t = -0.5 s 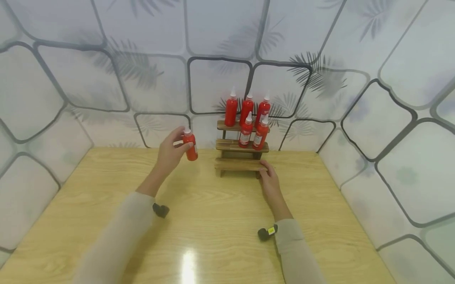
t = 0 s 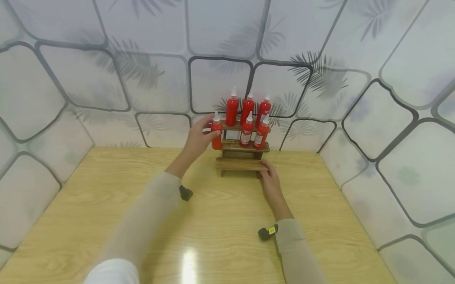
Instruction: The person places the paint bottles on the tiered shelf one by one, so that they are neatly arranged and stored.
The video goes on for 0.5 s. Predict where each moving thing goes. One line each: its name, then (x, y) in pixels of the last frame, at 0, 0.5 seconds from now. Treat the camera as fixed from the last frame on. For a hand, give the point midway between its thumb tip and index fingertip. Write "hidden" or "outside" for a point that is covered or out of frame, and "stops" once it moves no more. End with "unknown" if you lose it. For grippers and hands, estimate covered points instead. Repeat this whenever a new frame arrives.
red paint bottle with white cap: (217, 133) (229, 132)
left hand: (218, 123) (232, 122)

